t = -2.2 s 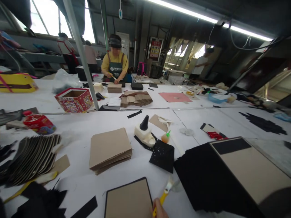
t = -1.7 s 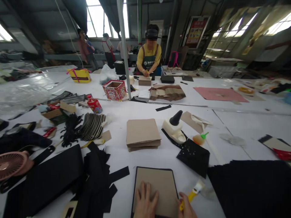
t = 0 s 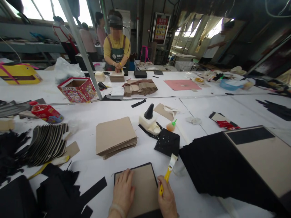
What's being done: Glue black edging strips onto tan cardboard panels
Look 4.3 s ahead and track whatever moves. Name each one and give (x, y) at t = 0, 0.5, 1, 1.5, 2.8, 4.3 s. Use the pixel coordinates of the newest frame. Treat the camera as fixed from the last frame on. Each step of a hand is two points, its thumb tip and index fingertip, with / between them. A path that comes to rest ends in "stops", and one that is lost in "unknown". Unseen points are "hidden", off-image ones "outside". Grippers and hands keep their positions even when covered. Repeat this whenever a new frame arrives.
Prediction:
yellow-handled glue brush: (168, 174) (164, 172) (163, 171) (163, 171) (163, 171) (152, 184)
left hand: (130, 187)/(133, 172) (150, 167)/(147, 163) (148, 168)/(147, 164) (118, 189)/(113, 183) (118, 185)/(114, 181) (132, 209)/(135, 199)
right hand: (160, 186)/(157, 178) (157, 184)/(155, 175) (157, 184)/(154, 174) (153, 180)/(154, 174) (152, 179)/(154, 172) (149, 188)/(148, 180)

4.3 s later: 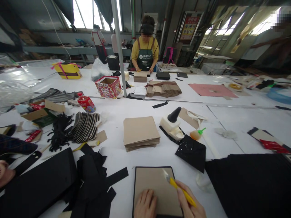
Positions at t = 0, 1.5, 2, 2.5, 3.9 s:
yellow-handled glue brush: (180, 188) hidden (185, 192) (204, 204) (185, 165)
black edging strip: (115, 177) (111, 182) (141, 201) outside (155, 171)
left hand: (153, 205)/(157, 198) (102, 191)/(106, 183) (134, 209)/(135, 212) unknown

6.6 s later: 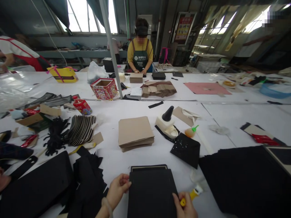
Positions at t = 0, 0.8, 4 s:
yellow-handled glue brush: hidden (184, 183) (143, 124)
black rectangular sheet: (152, 194) (151, 187) hidden
left hand: (131, 182)/(129, 180) (132, 176)/(132, 173) (137, 138)/(140, 134)

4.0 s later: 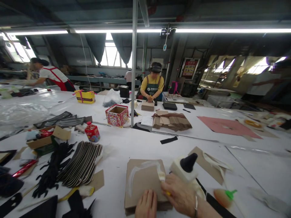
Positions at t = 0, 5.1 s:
yellow-handled glue brush: (164, 183) outside
tan cardboard panel: (145, 181) outside
right hand: (164, 191)/(164, 196) outside

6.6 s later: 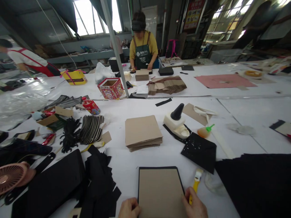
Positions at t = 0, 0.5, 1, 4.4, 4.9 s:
black edging strip: hidden hidden hidden (116, 188) outside

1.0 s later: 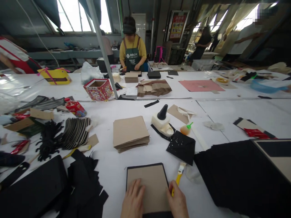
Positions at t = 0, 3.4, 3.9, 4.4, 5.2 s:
yellow-handled glue brush: (178, 179) hidden hidden (177, 172) (174, 161)
black edging strip: hidden (103, 188) (133, 217) (155, 193) (146, 170)
left hand: (138, 205)/(144, 188) (94, 203)/(99, 201) outside/(140, 208) (148, 196)/(148, 195) (132, 168)/(130, 166)

